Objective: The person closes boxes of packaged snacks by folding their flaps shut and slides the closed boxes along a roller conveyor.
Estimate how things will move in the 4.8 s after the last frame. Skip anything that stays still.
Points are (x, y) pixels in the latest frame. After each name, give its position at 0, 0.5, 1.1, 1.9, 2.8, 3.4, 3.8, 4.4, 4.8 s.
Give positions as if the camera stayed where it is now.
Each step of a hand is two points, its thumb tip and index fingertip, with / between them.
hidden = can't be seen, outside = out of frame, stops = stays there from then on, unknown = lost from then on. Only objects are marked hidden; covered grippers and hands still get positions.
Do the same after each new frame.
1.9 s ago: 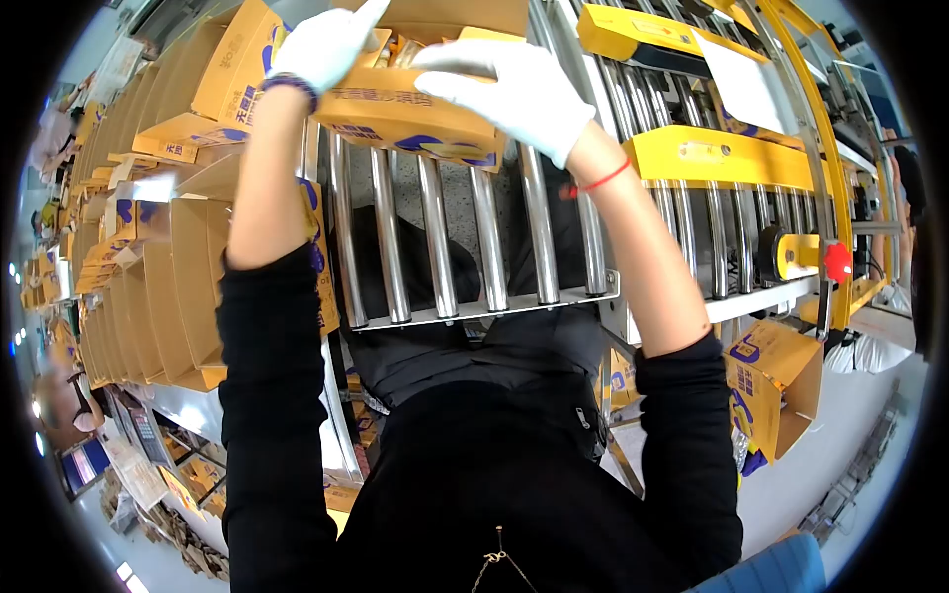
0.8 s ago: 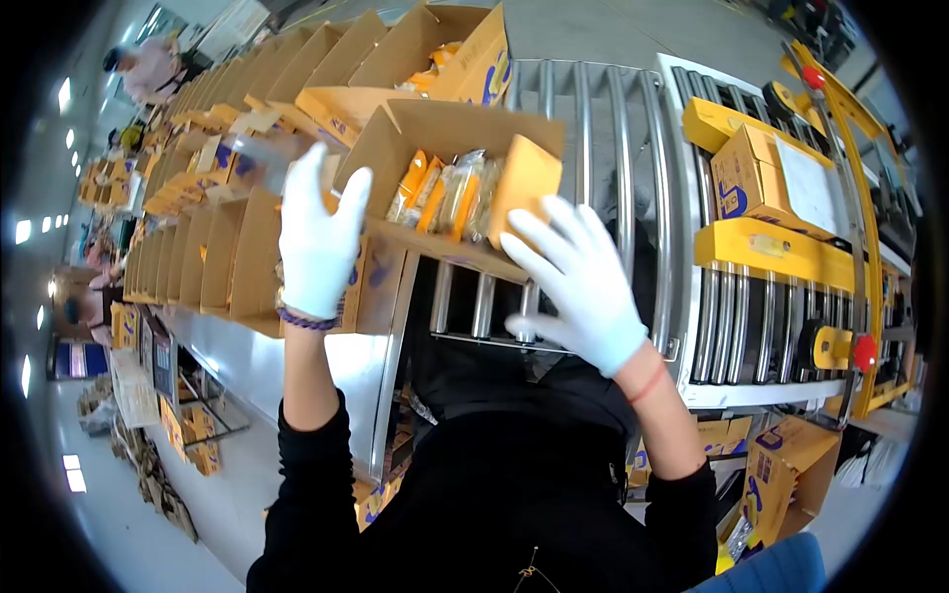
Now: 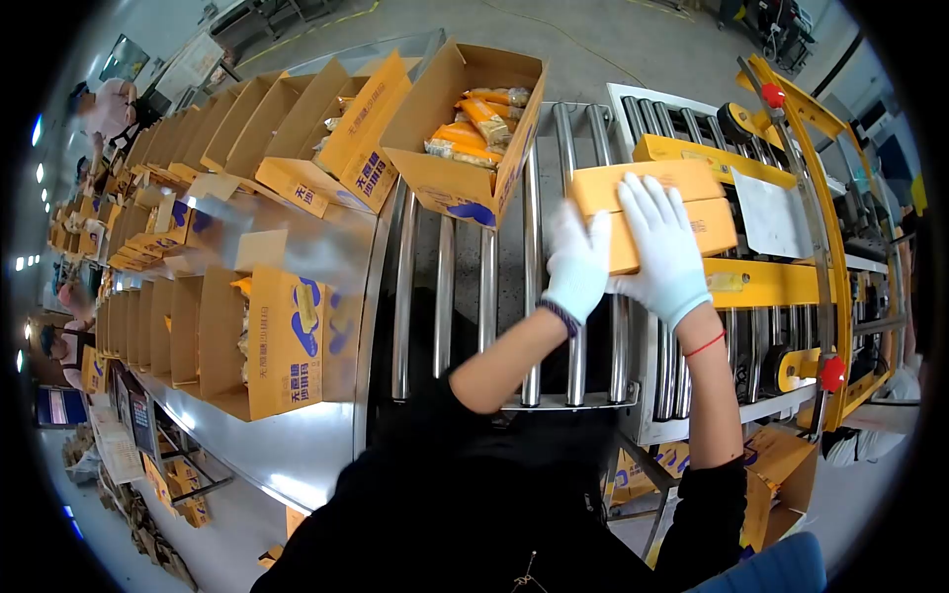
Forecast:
yellow cardboard snack box: (652, 215) (715, 215) (715, 215) hidden hidden hidden hidden hidden hidden
yellow cardboard snack box: (472, 130) (537, 183) (528, 198) (719, 219) hidden hidden hidden hidden hidden
yellow cardboard snack box: (350, 136) (350, 136) (350, 136) (379, 166) (387, 224) (666, 213) (711, 222) hidden hidden
yellow cardboard snack box: (267, 337) (267, 337) (267, 337) (267, 337) (267, 337) (256, 338) (392, 269) (502, 213) (661, 206)
yellow cardboard snack box: (187, 334) (187, 334) (187, 334) (187, 334) (187, 334) (187, 334) (187, 334) (187, 334) (225, 337)
left hand: (598, 216)/(567, 199) (589, 94)/(588, 128) (496, 123)/(490, 127) (419, 190)/(407, 192) (349, 188)/(358, 189) (301, 299)/(280, 284) (350, 309)/(339, 299) (492, 195)/(475, 179) (313, 298)/(285, 277)
right hand: (608, 269)/(626, 183) (528, 298)/(564, 219) (558, 270)/(592, 185) (553, 283)/(577, 225) (449, 278)/(437, 194) (631, 221)/(619, 174) (475, 334)/(443, 288) (553, 273)/(552, 187) (602, 232)/(587, 194)

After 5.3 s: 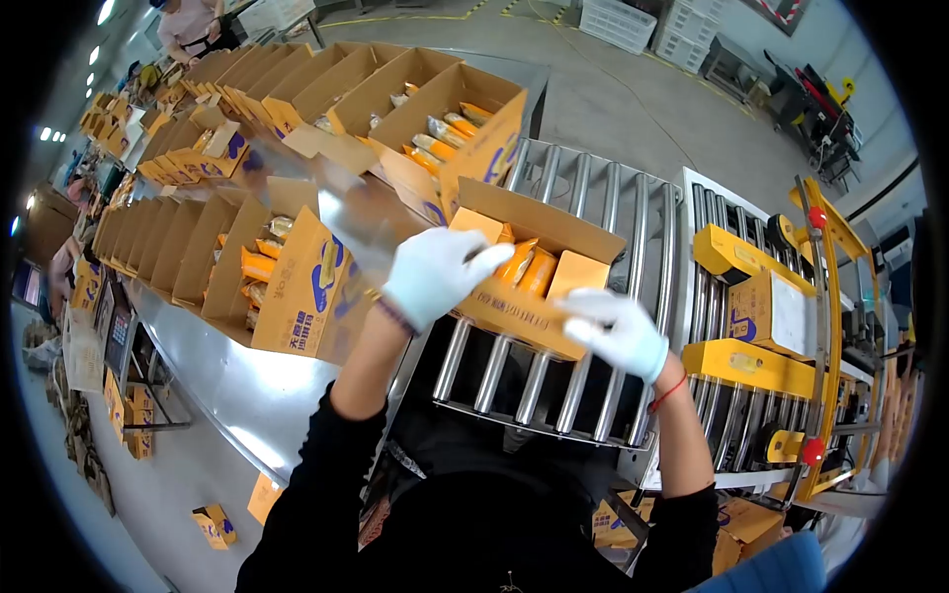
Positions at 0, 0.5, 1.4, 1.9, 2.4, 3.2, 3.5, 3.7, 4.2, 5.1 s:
yellow cardboard snack box: (526, 270) (635, 291) (773, 305) (773, 305) hidden hidden hidden hidden hidden hidden
yellow cardboard snack box: (452, 133) (452, 133) (634, 231) (647, 249) (760, 297) (774, 323) hidden hidden hidden hidden
yellow cardboard snack box: (383, 107) (383, 107) (383, 107) (383, 107) (464, 133) (595, 253) (640, 260) (720, 285) (796, 335) hidden
yellow cardboard snack box: (329, 92) (329, 92) (329, 92) (329, 92) (329, 92) (329, 92) (329, 92) (329, 92) (491, 147) (625, 252)
left hand: (488, 260)/(473, 262) (567, 263)/(544, 246) (563, 251)/(563, 237) (600, 197)/(588, 197) (447, 154)/(433, 146) (527, 207)/(510, 180) (592, 213)/(581, 208) (661, 299)/(651, 284) (504, 209)/(461, 158) (597, 170)/(578, 173)
right hand: (563, 333)/(556, 312) (615, 344)/(661, 263) (624, 312)/(627, 278) (648, 311)/(673, 245) (698, 296)/(698, 258) (600, 256)/(618, 189) (626, 319)/(658, 251) (658, 276)/(688, 230) (707, 308)/(711, 281) (642, 295)/(688, 237)

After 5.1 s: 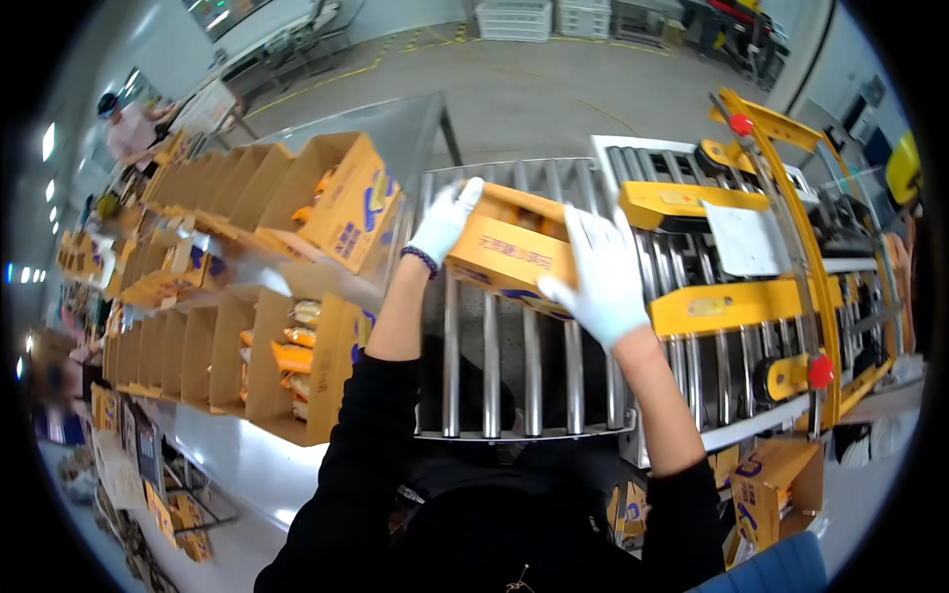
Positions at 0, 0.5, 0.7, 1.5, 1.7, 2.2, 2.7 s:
yellow cardboard snack box: (519, 249) (651, 247) (655, 268) hidden hidden hidden hidden
yellow cardboard snack box: (307, 363) (307, 363) (302, 361) (394, 332) (555, 257) (601, 283) (601, 283)
yellow cardboard snack box: (334, 200) (334, 200) (334, 200) (334, 200) (334, 200) (368, 224) (472, 262)
left hand: (477, 181)/(469, 189) (367, 349)/(325, 315) (362, 363)/(347, 337) (415, 288)/(413, 276) (551, 255)/(532, 239) (363, 274)/(364, 267) (447, 236)/(424, 216)
right hand: (549, 283)/(572, 210) (620, 276)/(639, 218) (505, 403)/(488, 358) (523, 369)/(509, 301) (561, 302)/(569, 225) (522, 290)/(548, 227) (510, 269)/(497, 205)

